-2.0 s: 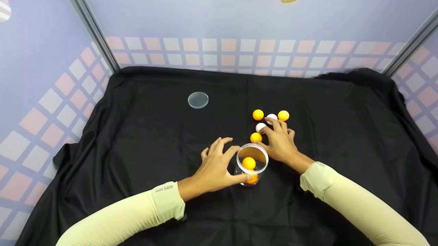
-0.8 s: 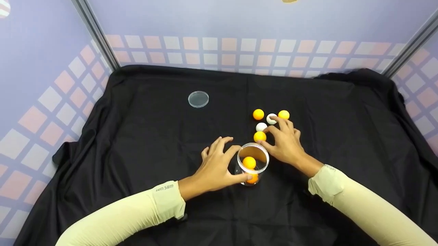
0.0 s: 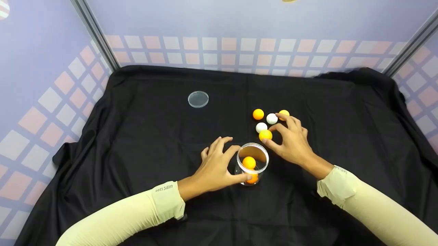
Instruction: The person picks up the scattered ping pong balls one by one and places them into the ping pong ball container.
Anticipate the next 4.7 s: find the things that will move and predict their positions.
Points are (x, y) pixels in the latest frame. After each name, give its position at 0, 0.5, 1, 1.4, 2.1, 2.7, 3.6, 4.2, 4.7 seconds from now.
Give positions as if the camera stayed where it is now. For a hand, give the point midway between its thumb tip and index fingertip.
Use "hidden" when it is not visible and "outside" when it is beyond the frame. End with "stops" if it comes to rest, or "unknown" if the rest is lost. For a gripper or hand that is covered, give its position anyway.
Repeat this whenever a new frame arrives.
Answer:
orange ping pong ball: (266, 136) (265, 136) (262, 137) (259, 140) (256, 146) (258, 149) (256, 154) stops
right hand: (265, 134) (264, 133) (262, 134) (259, 138) (256, 144) (258, 146) (255, 151) stops

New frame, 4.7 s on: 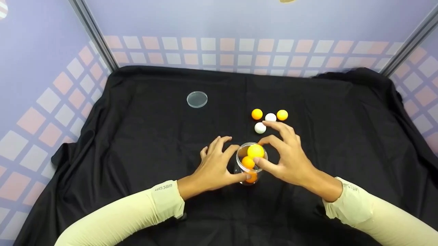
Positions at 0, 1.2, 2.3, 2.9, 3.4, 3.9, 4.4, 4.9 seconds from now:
orange ping pong ball: (255, 152) (242, 166) stops
right hand: (255, 150) (256, 144) (264, 118) (260, 122) (257, 123) stops

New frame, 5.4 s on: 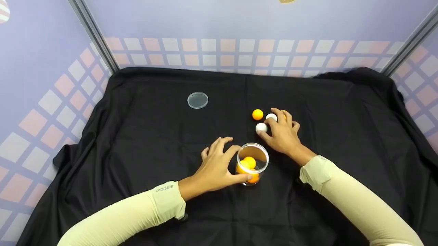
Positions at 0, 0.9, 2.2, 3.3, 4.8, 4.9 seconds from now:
white ping pong ball: (261, 128) (261, 122) (253, 152) (256, 156) (258, 163) (258, 163)
right hand: (259, 127) (259, 121) (251, 150) (253, 155) stops

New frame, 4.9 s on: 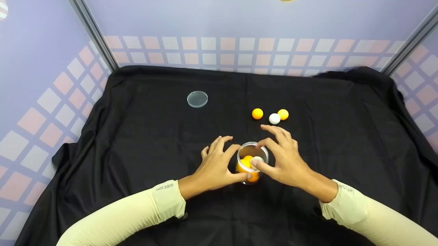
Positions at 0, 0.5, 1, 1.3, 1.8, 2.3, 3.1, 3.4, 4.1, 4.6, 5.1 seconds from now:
right hand: (253, 152) (251, 147) (253, 135) (255, 124) (258, 114) (258, 109) (257, 110) (256, 111) stops

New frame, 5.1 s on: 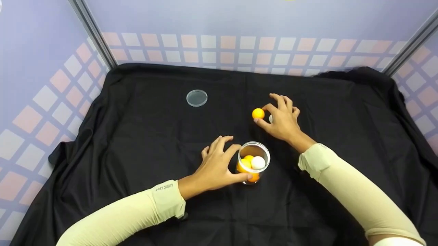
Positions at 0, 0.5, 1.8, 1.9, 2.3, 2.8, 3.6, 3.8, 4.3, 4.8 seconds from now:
orange ping pong ball: (258, 114) (257, 122) (258, 146) (258, 149) (257, 153) (257, 153) (257, 153) (256, 153) (253, 166) (253, 166)
right hand: (256, 114) (255, 120) (257, 145) (257, 148) (255, 152) stops

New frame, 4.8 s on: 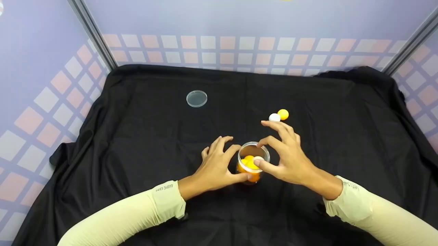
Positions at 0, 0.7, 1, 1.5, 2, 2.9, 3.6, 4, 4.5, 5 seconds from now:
right hand: (254, 151) (260, 136) (264, 122) (268, 107) (270, 110) (269, 116) (271, 116) (271, 117) (270, 117) (264, 121)

